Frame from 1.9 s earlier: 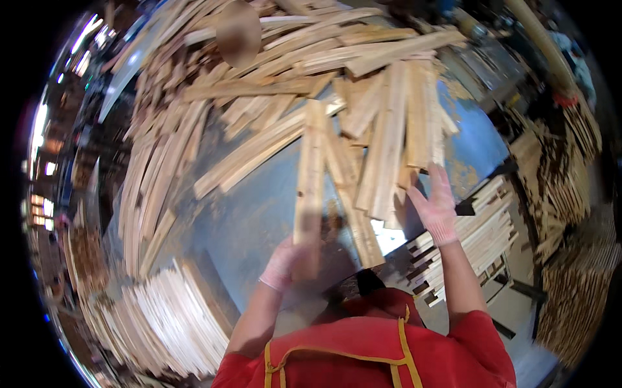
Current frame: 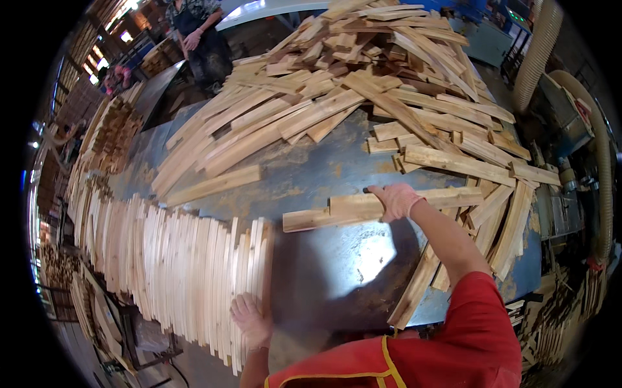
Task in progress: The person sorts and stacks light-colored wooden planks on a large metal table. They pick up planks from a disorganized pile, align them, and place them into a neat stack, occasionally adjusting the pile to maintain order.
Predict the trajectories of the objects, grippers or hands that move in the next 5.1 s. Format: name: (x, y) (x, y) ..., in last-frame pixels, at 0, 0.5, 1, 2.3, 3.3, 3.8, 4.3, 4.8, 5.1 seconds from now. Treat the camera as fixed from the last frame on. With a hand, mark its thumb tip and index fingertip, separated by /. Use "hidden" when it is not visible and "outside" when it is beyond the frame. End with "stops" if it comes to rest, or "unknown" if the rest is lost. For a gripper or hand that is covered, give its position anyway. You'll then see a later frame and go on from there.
pair of pale planks: (384, 207) (291, 251) (268, 287) (269, 287) hidden hidden hidden hidden hidden
pale wooden plank: (459, 165) (459, 165) (459, 165) (309, 265) (278, 295) stops
tan wooden plank: hidden hidden hidden hidden (258, 283) (226, 270) (207, 304) (204, 292) (202, 293)
left hand: (267, 311)/(244, 292) (300, 304)/(292, 282) (292, 329)/(273, 308) (290, 336)/(271, 316) (280, 310)/(268, 300) (226, 272)/(221, 268) (250, 297)/(242, 290) (228, 283)/(209, 264) (331, 308)/(322, 281)
right hand: (380, 220)/(372, 186) (289, 256)/(305, 240) (313, 294)/(306, 269) (321, 245)/(302, 256) (277, 228)/(268, 216) (261, 220)/(259, 203) (256, 254)/(256, 238) (319, 279)/(311, 255) (378, 252)/(366, 230)

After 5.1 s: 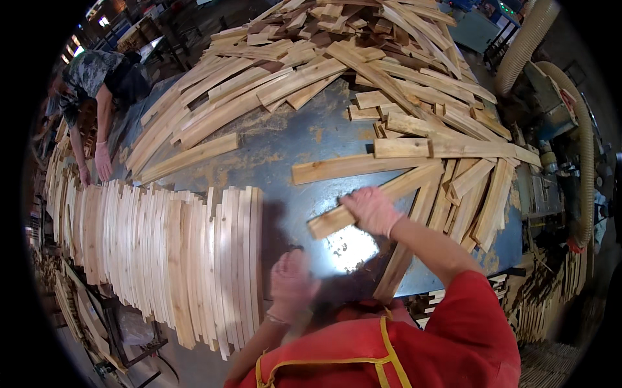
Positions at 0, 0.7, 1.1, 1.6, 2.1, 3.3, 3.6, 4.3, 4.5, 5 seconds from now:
pale wooden plank: (374, 201) (373, 218) (307, 290) (257, 273) (260, 256) hidden hidden hidden hidden hidden
tan wooden plank: (358, 167) (330, 153) (272, 179) (272, 179) (272, 179) (278, 256) (281, 269) hidden hidden hidden
bunch of pale planks: (437, 148) (392, 146) (340, 214) (262, 269) (265, 260) (265, 268) (265, 268) hidden hidden hidden
pale wooden plank: hidden hidden (365, 234) (365, 234) (365, 234) (383, 219) (360, 238) (320, 259) (286, 268) (281, 266)
pale wooden plank: hidden hidden hidden hidden (425, 203) (425, 203) (416, 182) (373, 190) (331, 248) (287, 261)
tan wooden plank: hidden hidden hidden hidden hidden hidden hidden hidden (461, 164) (420, 169)
left hand: (313, 282)/(303, 253) (328, 276)/(321, 249) (287, 346)/(292, 330) (292, 328)/(267, 306) (281, 306)/(269, 287) (290, 298)/(274, 275) (330, 289)/(318, 262) (324, 325)/(316, 303) (312, 335)/(299, 312) (303, 310)/(290, 290)
right hand: (359, 221)/(346, 198) (420, 160)/(411, 131) (351, 220)/(340, 212) (279, 288)/(286, 277) (315, 232)/(315, 211) (360, 236)/(348, 220) (367, 218)/(352, 194) (371, 173)/(370, 165) (333, 218)/(337, 223) (403, 192)/(397, 164)

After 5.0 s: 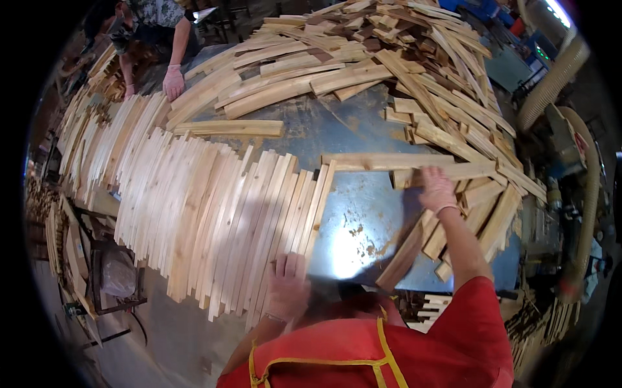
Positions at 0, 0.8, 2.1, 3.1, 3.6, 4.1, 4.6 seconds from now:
row of aligned pale planks: (214, 221) (214, 221) (214, 221) (227, 230) (216, 221) (178, 201) (138, 189)
tan wooden plank: (190, 225) (190, 225) (190, 225) (190, 225) (191, 226) (165, 204) (126, 187)
pale wooden plank: (387, 161) (369, 171) (318, 225) hidden hidden hidden hidden
tan wooden plank: (444, 175) (387, 163) (329, 234) hidden hidden hidden hidden
long yellowish plank: (228, 128) (228, 128) (226, 128) (332, 242) (335, 221) (280, 203) (195, 196)
bundle of aligned planks: hidden hidden hidden (311, 243) (308, 224) (256, 206) (180, 202)
left hand: (309, 281)/(303, 258) (306, 281)/(305, 261) (298, 254)/(281, 232) (308, 274)/(293, 253) (333, 277)/(329, 263) (283, 265)/(283, 250) (143, 249)/(138, 252)
right hand: (424, 195)/(423, 169) (411, 191)/(405, 160) (278, 139)/(273, 132) (322, 281)/(330, 260) (328, 244)/(338, 223) (271, 226)/(290, 213) (190, 196)/(207, 186)

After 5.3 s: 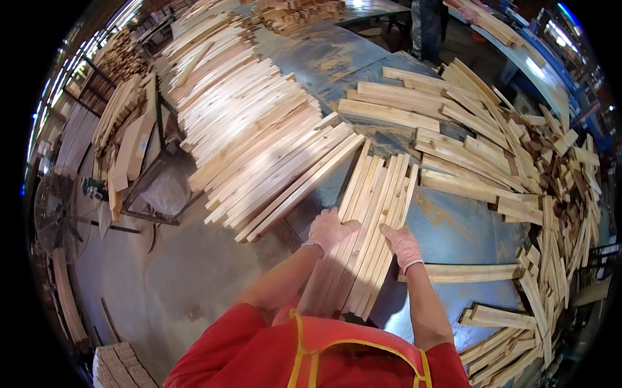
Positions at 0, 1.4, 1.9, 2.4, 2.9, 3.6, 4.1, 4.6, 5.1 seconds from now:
row of aligned pale planks: (258, 141) (274, 150) (301, 163) stops
bundle of aligned planks: (362, 233) (327, 212) (337, 212) (337, 212) (337, 212) hidden hidden hidden hidden
pale wooden plank: (462, 274) (462, 274) (485, 284) (466, 272) (419, 280) (377, 218) hidden hidden hidden
pair of tan planks: hidden (506, 263) (518, 199) (447, 223) (442, 267) (372, 222) (366, 223) (359, 224) hidden
broad pale plank: hidden (476, 189) (476, 189) (476, 189) (476, 189) (476, 189) (488, 195) (440, 228) (401, 227)
tan wooden plank: hidden hidden hidden hidden (492, 296) (492, 296) (485, 298) (487, 294) (390, 241)
left hand: (357, 226)/(334, 212) (241, 162)/(233, 144) (429, 276)/(438, 248) (406, 285)/(419, 265) (343, 305)/(357, 284) (333, 267)/(341, 241) (423, 191)/(436, 165) (374, 272)/(370, 252) (350, 290)/(347, 259)
right hand: (383, 229)/(393, 228) (341, 251)/(361, 238) (486, 233)/(501, 223) (470, 268)/(485, 240) (439, 305)/(451, 293) (402, 282)/(411, 267) (477, 309)/(482, 286) (477, 320)/(487, 297) (363, 269)/(377, 255)

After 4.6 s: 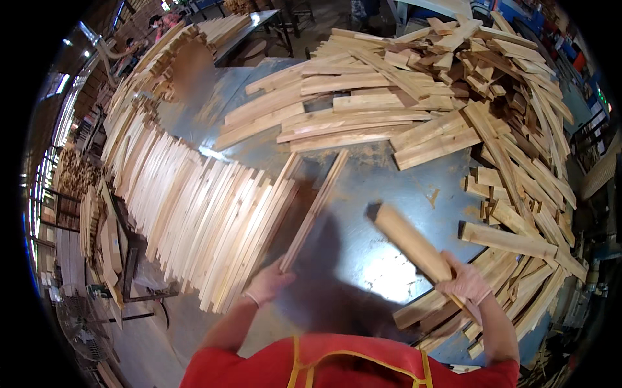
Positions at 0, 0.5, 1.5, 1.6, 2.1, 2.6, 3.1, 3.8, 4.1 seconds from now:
broad pale plank: (314, 211) (253, 232) hidden hidden hidden hidden hidden hidden hidden
tan wooden plank: (423, 254) (284, 243) (286, 235) (286, 235) hidden hidden hidden hidden hidden
pale wooden plank: (508, 242) (508, 242) (453, 231) (451, 231) (397, 249) (285, 264) (274, 272) stops
bunch of long pale planks: (352, 126) (352, 126) (356, 121) (354, 121) (313, 199) (282, 253) (283, 245) (281, 259) (281, 259)
long tan plank: hidden hidden hidden hidden hidden hidden (259, 243) (203, 248) (202, 238)
long brownish plank: hidden hidden hidden hidden hidden (276, 211) (276, 211) (267, 225) (207, 228)
left hand: (292, 275)/(287, 257) (274, 298)/(260, 272) (328, 131)/(335, 108) (327, 131)/(335, 108) (311, 217)/(307, 196) (283, 297)/(268, 275) (269, 267)/(261, 255) (263, 239)/(256, 232) (209, 237)/(210, 230)
right hand: (435, 285)/(445, 252) (278, 276)/(295, 257) (453, 227)/(451, 228) (452, 227)/(450, 228) (430, 221)/(421, 227) (314, 247)/(323, 240) (285, 205)/(278, 187) (286, 157)/(292, 144) (292, 286)/(312, 269)

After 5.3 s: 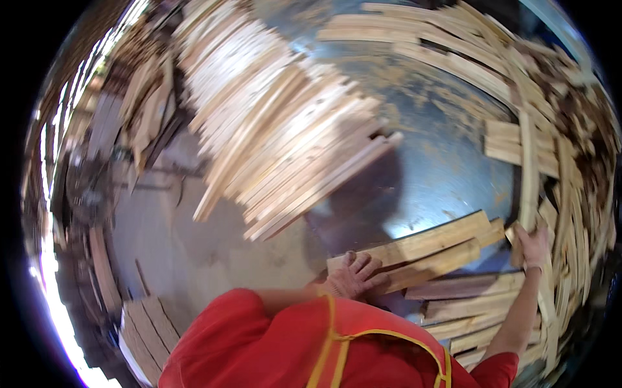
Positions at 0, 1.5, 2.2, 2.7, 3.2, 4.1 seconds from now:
pale wooden plank: (408, 246) (300, 140) (353, 182) hidden hidden hidden
tan wooden plank: (428, 267) (384, 200) (374, 176) (367, 198) (367, 198) hidden
tan wooden plank: hidden (426, 226) (426, 226) (440, 242) (401, 203) (362, 194)
pale wooden plank: (528, 175) (504, 238) (504, 238) (515, 246) (490, 242) hidden
left hand: (369, 295)/(386, 269) (287, 183)/(281, 179) (325, 229)/(331, 204) (368, 261)/(382, 238) (359, 254)/(361, 229) (301, 245)/(310, 227)
right hand: (525, 228)/(542, 213) (374, 208)/(403, 190) (399, 211)/(420, 195) (508, 267)/(526, 256) (508, 228)/(499, 220) (350, 218)/(366, 211)

